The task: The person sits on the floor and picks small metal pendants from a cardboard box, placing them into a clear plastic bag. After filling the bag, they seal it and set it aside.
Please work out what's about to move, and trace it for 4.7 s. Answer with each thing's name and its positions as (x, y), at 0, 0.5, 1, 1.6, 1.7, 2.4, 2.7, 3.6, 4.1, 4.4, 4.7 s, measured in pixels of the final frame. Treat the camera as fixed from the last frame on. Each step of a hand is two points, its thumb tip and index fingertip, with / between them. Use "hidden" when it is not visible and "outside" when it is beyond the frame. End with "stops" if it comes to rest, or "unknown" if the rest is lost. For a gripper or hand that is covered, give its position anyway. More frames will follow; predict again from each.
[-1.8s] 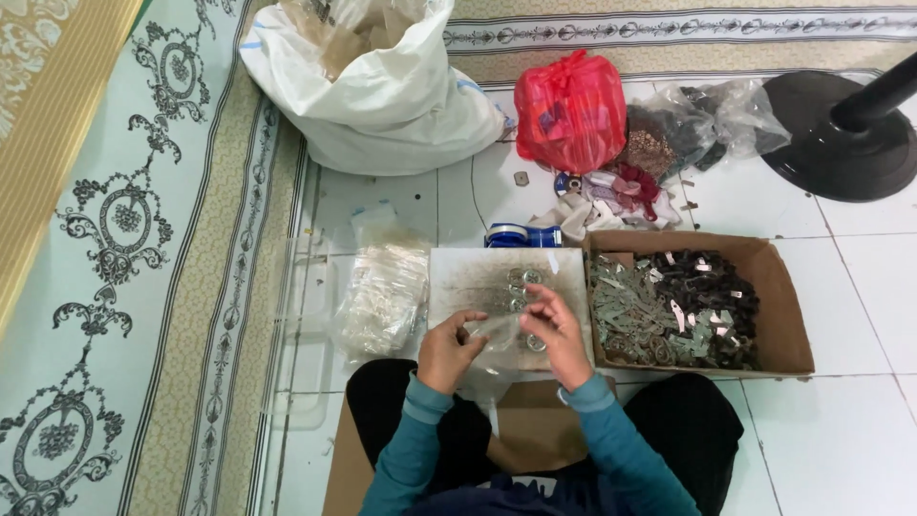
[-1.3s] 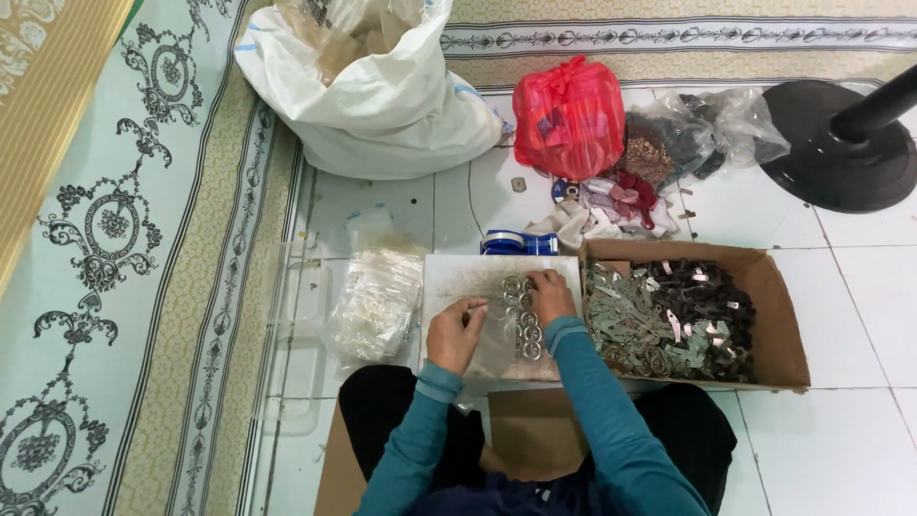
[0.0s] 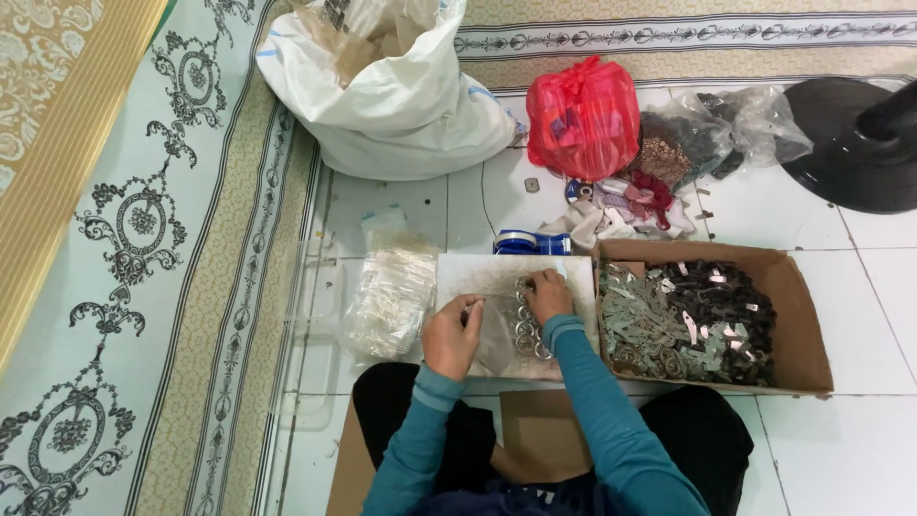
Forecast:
clear plastic bag: (494, 337) (515, 332) (523, 336) (499, 330) (495, 328) (514, 329) (508, 329) (513, 326) (522, 327) (504, 324) (495, 329)
left hand: (478, 303)/(480, 300) (508, 301)/(506, 299) (514, 305)/(512, 303) (483, 292)/(486, 290) (477, 292)/(482, 289) (499, 294)/(497, 293) (492, 293)/(493, 293) (499, 297)/(496, 296) (507, 292)/(505, 290) (486, 292)/(488, 289) (474, 294)/(479, 289)
right hand: (526, 291)/(530, 279) (529, 294)/(529, 274) (551, 288)/(558, 278) (543, 290)/(543, 281) (537, 299)/(541, 284) (534, 301)/(539, 291) (545, 301)/(545, 290) (559, 316)/(569, 301) (537, 308)/(543, 295) (552, 310)/(555, 299) (541, 355)/(558, 345)

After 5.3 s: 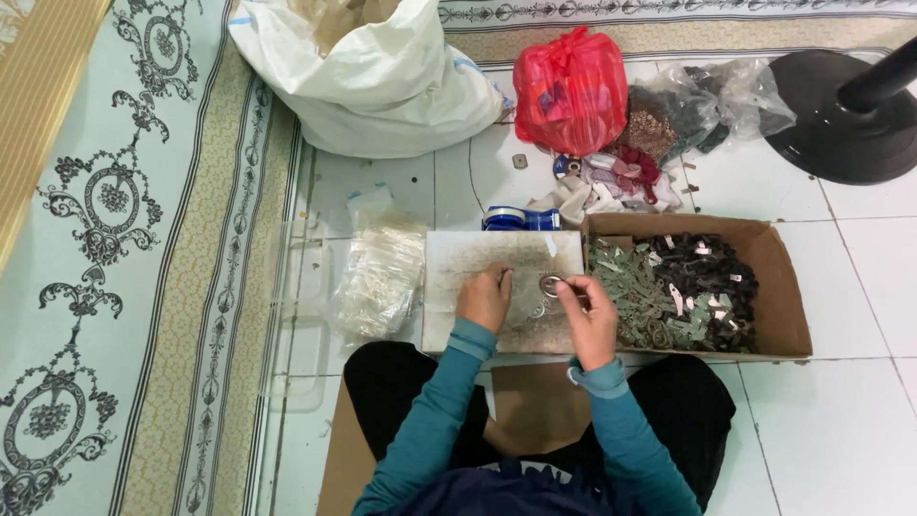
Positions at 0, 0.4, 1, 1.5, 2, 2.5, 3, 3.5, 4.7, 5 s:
clear plastic bag: (519, 302) (490, 303) (509, 305) (513, 306) (491, 307) (512, 310) (514, 307) (517, 311) (491, 322) (517, 311)
silver metal ring pendant: (536, 310) (536, 307) (540, 298) (544, 288) hidden hidden hidden hidden hidden hidden
left hand: (507, 272)/(506, 270) (467, 272)/(472, 268) (493, 279)/(492, 276) (497, 276)/(496, 272) (469, 275)/(473, 270) (499, 279)/(497, 277) (499, 278)/(498, 276) (502, 281)/(501, 277) (480, 285)/(486, 280) (503, 278)/(501, 274)
right hand: (555, 285)/(560, 282) (526, 307)/(532, 299) (517, 328)/(531, 311) (542, 288)/(556, 283) (532, 307)/(545, 293) (543, 309)/(549, 304) (540, 285)/(547, 277) (547, 305)/(553, 296) (534, 304)/(541, 289) (560, 280)/(566, 275)

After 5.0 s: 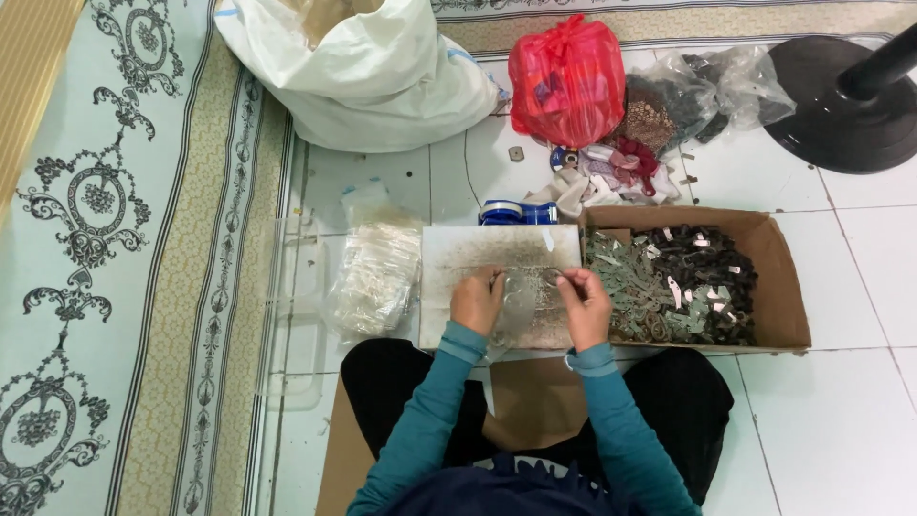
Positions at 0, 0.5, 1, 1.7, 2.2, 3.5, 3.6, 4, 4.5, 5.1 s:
clear plastic bag: (516, 308) (491, 312) (497, 309) (501, 303) (498, 306) (512, 289) (511, 286) (513, 275) (523, 257) (550, 253)
left hand: (501, 275)/(499, 271) (472, 277)/(477, 274) (481, 272)/(485, 268) (484, 270)/(488, 266) (478, 271)/(482, 266) (489, 261)/(498, 250) (489, 260)/(496, 249) (452, 260)/(453, 252) (453, 288)/(456, 273) (508, 310)/(505, 303)
right hand: (558, 277)/(565, 272) (530, 285)/(532, 277) (517, 301)/(526, 294) (532, 262)/(535, 259) (510, 287)/(519, 269) (501, 312)/(501, 304) (490, 299)/(489, 300) (510, 266)/(516, 294) (519, 256)/(518, 256) (548, 240)/(540, 233)

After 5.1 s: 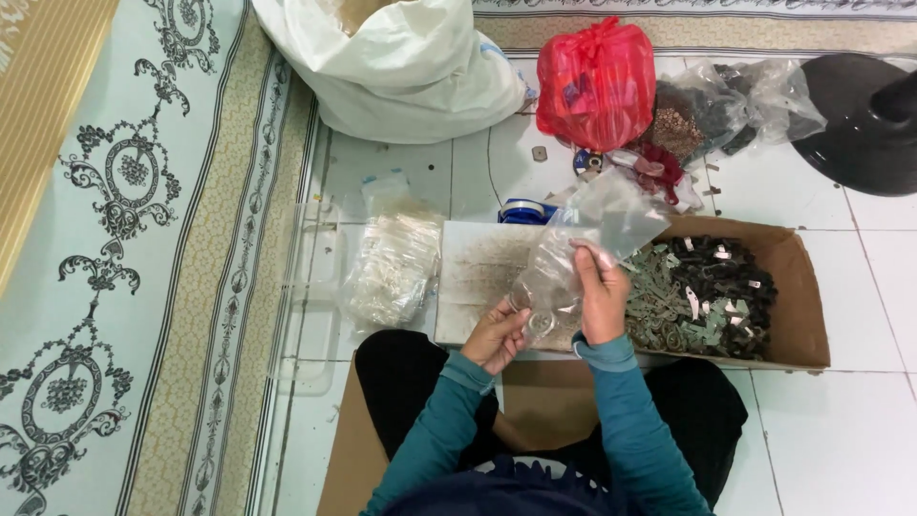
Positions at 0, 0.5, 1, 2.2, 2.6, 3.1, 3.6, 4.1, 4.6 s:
clear plastic bag: (580, 258) (570, 284) (559, 270) (540, 283) (516, 274) (520, 278) (528, 283) (545, 295) (537, 280)
left hand: (531, 312)/(528, 304) (549, 338)/(538, 308) (533, 319)/(522, 292) (555, 315)/(553, 302) (534, 284)/(542, 280) (541, 287)/(550, 283) (541, 292)/(547, 297) (535, 342)/(537, 330) (497, 269)/(511, 261)
right hand: (582, 245)/(574, 237) (579, 250)/(574, 244) (562, 271)/(561, 264) (541, 277)/(541, 271) (542, 303)/(556, 277) (556, 302)/(556, 294) (551, 313)/(553, 274) (566, 255)/(558, 252) (547, 294)/(542, 285)

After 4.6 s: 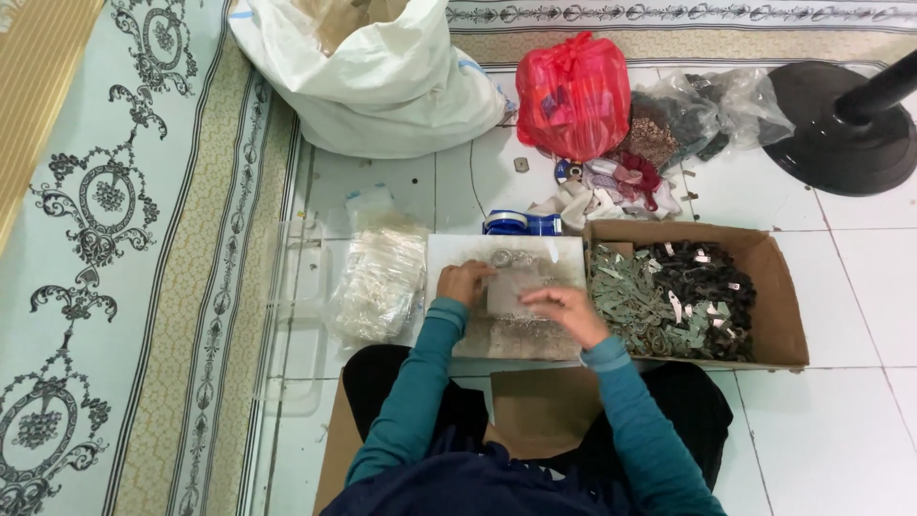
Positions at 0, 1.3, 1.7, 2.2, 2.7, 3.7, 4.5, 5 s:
clear plastic bag: (519, 291) (522, 304) (522, 311) (522, 320) (519, 316) stops
left hand: (480, 280)/(494, 272) (515, 354)/(524, 322) (488, 366)/(509, 343) (498, 359)/(514, 354) (503, 344)/(504, 338) (490, 321)/(484, 308) (515, 364)/(522, 329) (511, 352)/(515, 341)
right hand: (528, 305)/(522, 296) (530, 345)/(523, 322) (530, 350)/(533, 321) (548, 370)/(533, 341) (534, 348)/(537, 343) (539, 334)/(529, 316) (532, 336)/(523, 326) (531, 354)/(530, 335)

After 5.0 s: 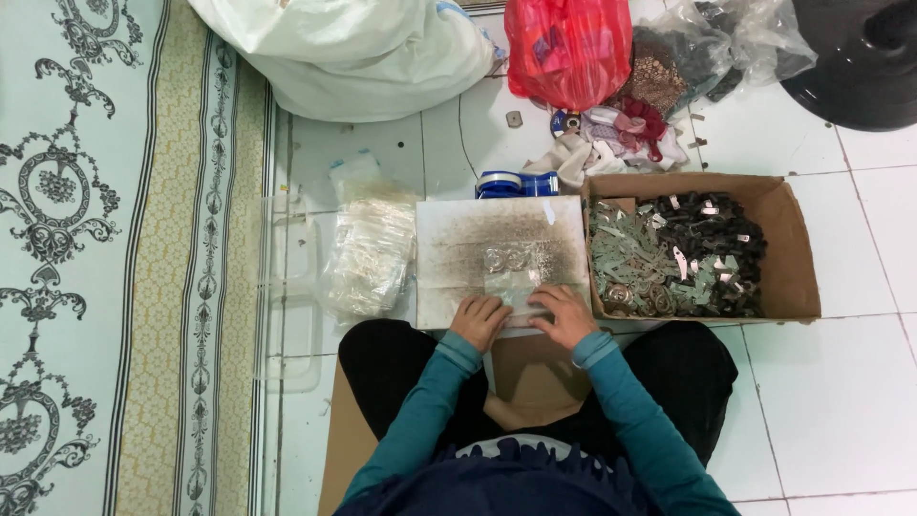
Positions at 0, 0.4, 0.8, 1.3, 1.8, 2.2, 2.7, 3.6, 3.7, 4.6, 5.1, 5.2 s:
left hand: (508, 318)/(512, 307) (501, 293)/(497, 289) (498, 277)/(493, 281) (498, 278)/(490, 279) (500, 283)/(508, 277) (505, 305)/(503, 284) (498, 293)/(494, 289) (490, 282)/(487, 278) (499, 286)/(502, 283) (492, 279)/(485, 281) (499, 278)/(499, 276) (496, 284)/(498, 281)
right hand: (528, 320)/(527, 301) (532, 286)/(535, 282) (532, 280)/(539, 280) (535, 278)/(541, 279) (538, 279)/(529, 269) (520, 293)/(523, 275) (530, 285)/(532, 285) (538, 281)/(533, 278) (541, 282)/(531, 279) (535, 273)/(540, 274) (543, 281)/(531, 276) (543, 281)/(532, 274)

